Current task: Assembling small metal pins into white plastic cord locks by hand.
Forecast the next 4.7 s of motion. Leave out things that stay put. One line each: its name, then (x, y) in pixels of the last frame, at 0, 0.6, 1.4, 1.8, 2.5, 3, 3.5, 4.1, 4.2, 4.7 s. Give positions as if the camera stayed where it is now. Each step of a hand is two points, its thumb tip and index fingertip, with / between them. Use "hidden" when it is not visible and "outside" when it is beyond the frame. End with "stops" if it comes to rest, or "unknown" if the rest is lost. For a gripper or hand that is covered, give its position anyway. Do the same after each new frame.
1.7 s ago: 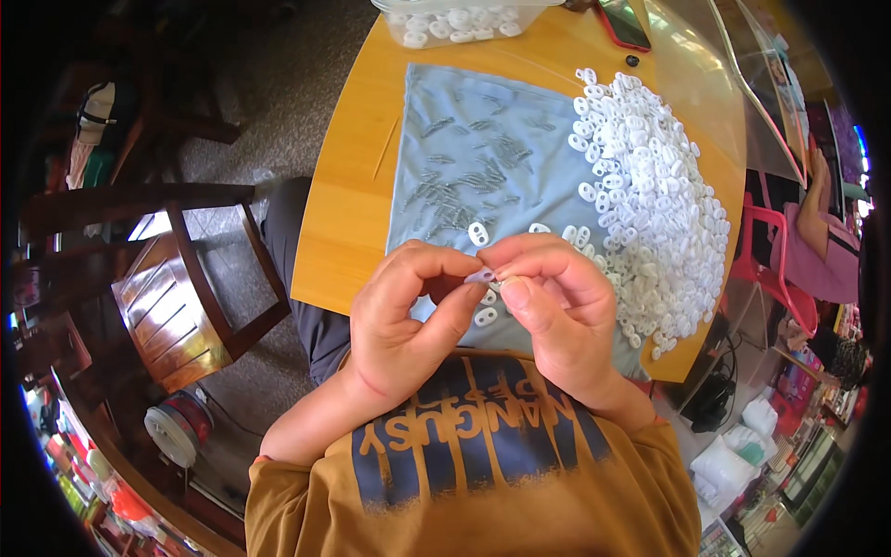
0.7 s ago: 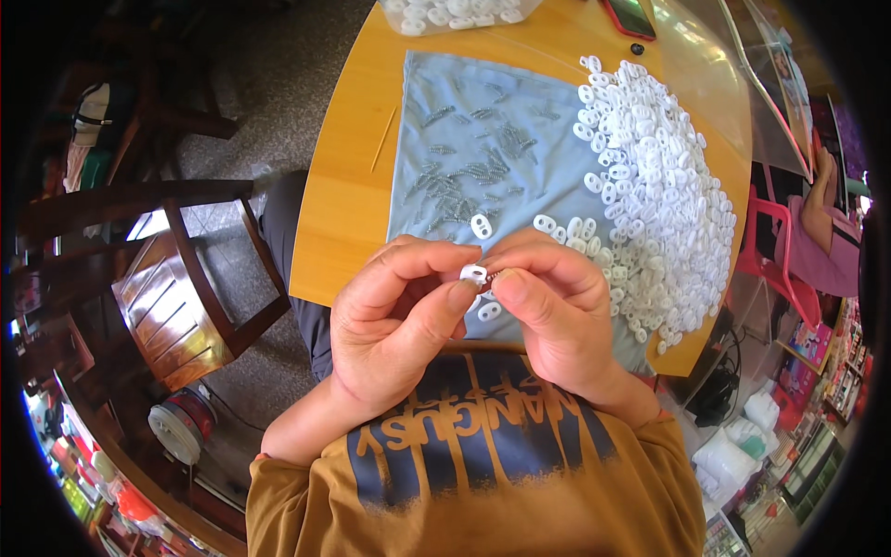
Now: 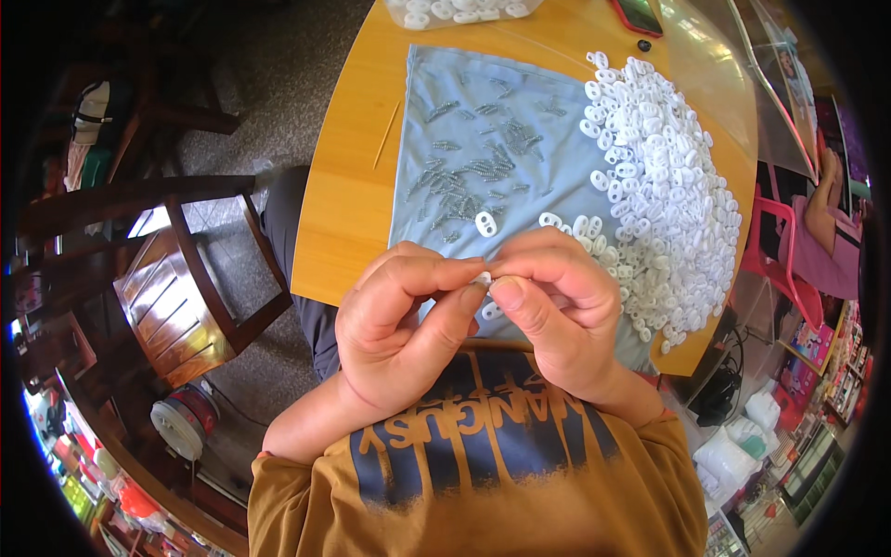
white plastic cord lock insert: (482, 280) (474, 282) (457, 271) (406, 264) (454, 294) (460, 301) (475, 290) (475, 285) (474, 288) (492, 296)
small metal spring: (493, 280) (493, 284) (473, 268) (423, 263) (472, 294) (480, 303) (493, 291) (493, 289) (491, 291) hidden
white oval cord lock shell: hidden hidden hidden hidden (509, 282) (492, 297) (516, 278) (513, 280) (508, 284) (507, 288)
left hand: (469, 296)/(472, 269) (462, 299)/(463, 274) (442, 282)/(439, 257) (399, 278)/(398, 253) (441, 304)/(438, 278) (450, 310)/(447, 286) (471, 300)/(464, 279) (471, 298)/(464, 276) (472, 299)/(465, 277) (477, 312)/(482, 273)
right hand: (500, 292)/(494, 276) (497, 299)/(485, 282) (486, 291)/(486, 274) (499, 282)/(491, 266) (526, 291)/(493, 251) (518, 317)/(476, 268) (528, 281)/(496, 253) (514, 289)/(499, 247) (508, 292)/(497, 249) (514, 300)/(512, 271)

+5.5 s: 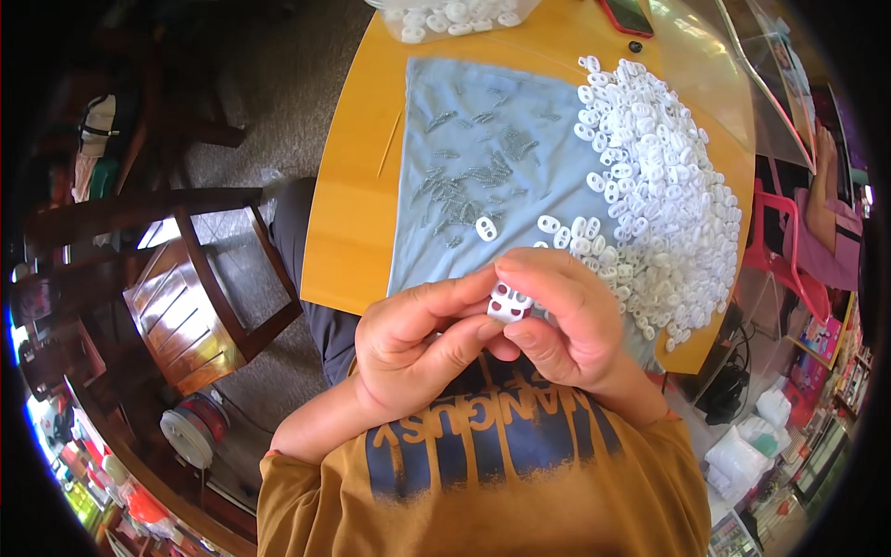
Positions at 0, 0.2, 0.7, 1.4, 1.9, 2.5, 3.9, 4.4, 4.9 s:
white plastic cord lock insert: (504, 311) (510, 313) (509, 322) (490, 271) hidden hidden hidden hidden hidden
white oval cord lock shell: (512, 297) (515, 299) (510, 317) (490, 267) hidden hidden hidden hidden hidden
white plastic cord lock insert: hidden hidden hidden hidden hidden hidden hidden (396, 281) (456, 320)
left hand: (482, 332)/(489, 268) (491, 332)/(496, 276) (498, 335)/(486, 297) (469, 279)/(474, 244) (419, 71)/(418, 41) (558, 261)/(585, 250) (607, 271)/(618, 267) (396, 284)/(389, 267) (439, 326)/(439, 301)
right hand: (503, 327)/(498, 264) (512, 332)/(500, 260) (511, 341)/(496, 284) (502, 319)/(513, 246) (447, 390)/(434, 379) (436, 429)/(449, 414) (440, 426)/(420, 411) (578, 241)/(583, 232) (479, 336)/(468, 316)

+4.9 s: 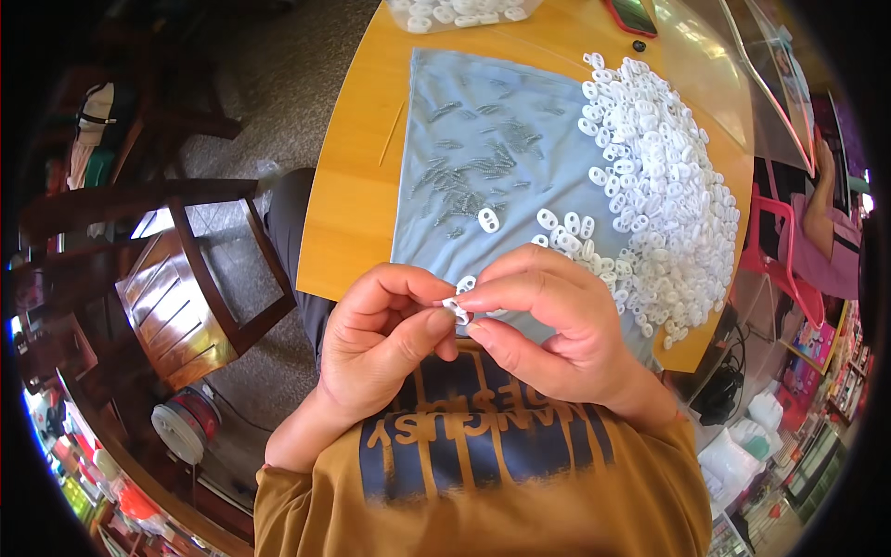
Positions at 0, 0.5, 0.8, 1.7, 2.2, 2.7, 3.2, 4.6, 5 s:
white plastic cord lock insert: (457, 311) (414, 287) (402, 279) (439, 279) (435, 271) (439, 268) (423, 266) hidden hidden
left hand: (439, 317)/(439, 291) (405, 294)/(404, 268) (392, 285)/(392, 263) (435, 287)/(437, 270) (434, 278)/(437, 260) (437, 274)/(440, 257) (419, 273)/(425, 259) unknown
right hand: (480, 328)/(470, 306) (565, 221)/(570, 214) (564, 219)/(567, 212) (553, 254)/(558, 244) (569, 229)/(568, 213) (577, 249)/(579, 233) (547, 313)/(552, 304) (539, 305)/(536, 304) (520, 300)/(514, 296)

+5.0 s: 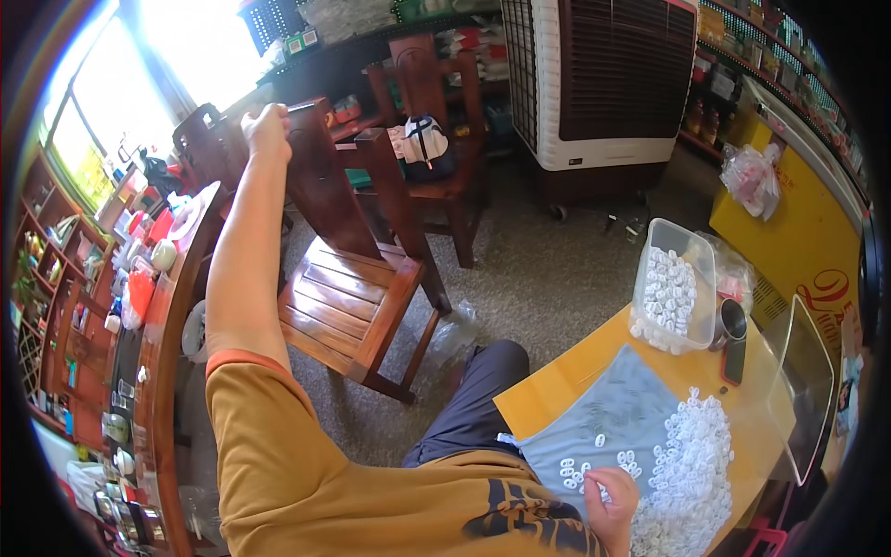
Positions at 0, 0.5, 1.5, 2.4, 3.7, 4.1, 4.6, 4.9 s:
white plastic cord lock insert: hidden hidden (533, 440) (560, 455) (610, 447) (607, 446) stops
left hand: (283, 106)/(256, 108) (413, 161)/(406, 139) (524, 438)/(536, 433) (549, 453)/(565, 448) (600, 447)/(616, 436) (597, 449)/(612, 438) stops
right hand: (589, 482)/(589, 477) (586, 499)/(589, 492) (640, 433)/(644, 435) (639, 433)/(643, 434) (625, 462)/(631, 451) (619, 457)/(629, 439) (616, 455)/(624, 442) (612, 455)/(623, 443)

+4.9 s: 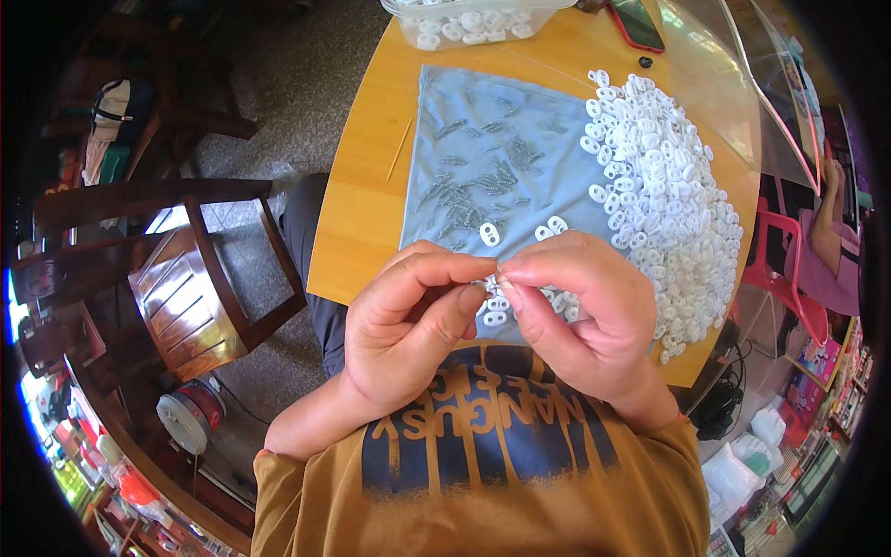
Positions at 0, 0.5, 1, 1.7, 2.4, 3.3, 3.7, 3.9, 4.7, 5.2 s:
white plastic cord lock insert: (489, 284) (486, 290) (492, 287) (466, 287) (442, 287) (476, 299) (473, 293) (473, 292) (472, 296) (490, 298)
small metal spring: (500, 281) (494, 288) (500, 286) hidden hidden (493, 298) (488, 291) (488, 291) (486, 296) hidden
white oval cord lock shell: hidden hidden hidden hidden (557, 228) (511, 286) stops
left hand: (473, 298)/(489, 268) (470, 302)/(483, 271) (479, 300)/(493, 271) (451, 307)/(463, 284) (429, 293)/(433, 266) (463, 308)/(466, 271) (466, 303)/(470, 272) (467, 304)/(470, 274) (467, 308)/(471, 276) (472, 314)/(484, 264)
right hand: (512, 286)/(512, 271) (504, 296)/(507, 275) (509, 297)/(512, 279) (477, 303)/(483, 297) (567, 236)/(573, 227) (533, 298)/(509, 260) (514, 307)/(511, 267) (512, 304)/(513, 269) (501, 306)/(504, 275) (508, 311)/(502, 264)

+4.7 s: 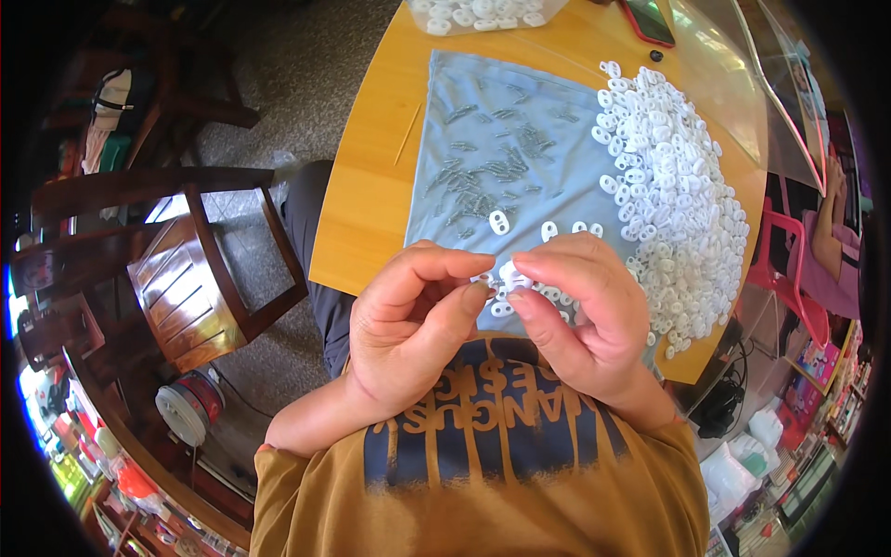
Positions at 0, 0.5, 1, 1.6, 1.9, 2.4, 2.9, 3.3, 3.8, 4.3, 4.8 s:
white plastic cord lock insert: (484, 283) (503, 285) (516, 296) (502, 291) (500, 293) (502, 296) (502, 298) (502, 296) (498, 288) (498, 288) (397, 216)
white oval cord lock shell: (515, 276) (520, 274) (525, 282) (515, 276) (512, 273) (516, 275) (517, 271) (514, 271) (512, 269) (513, 266) (534, 253)
left hand: (478, 296)/(484, 262) (484, 302)/(497, 250) (494, 316)/(500, 256) (488, 303)/(493, 250) (486, 305)/(492, 252) (487, 307)/(489, 254) (487, 311)/(488, 249) (488, 310)/(486, 247) (483, 302)/(481, 241) (485, 300)/(483, 239) (387, 223)/(394, 202)
right hand: (515, 294)/(520, 260) (521, 299)/(517, 249) (513, 314)/(515, 251) (526, 294)/(513, 260) (526, 290)/(516, 260) (525, 290)/(520, 258) (541, 276)/(522, 245) (541, 278)/(520, 246) (530, 283)/(517, 251) (528, 278)/(516, 249) (550, 263)/(537, 233)

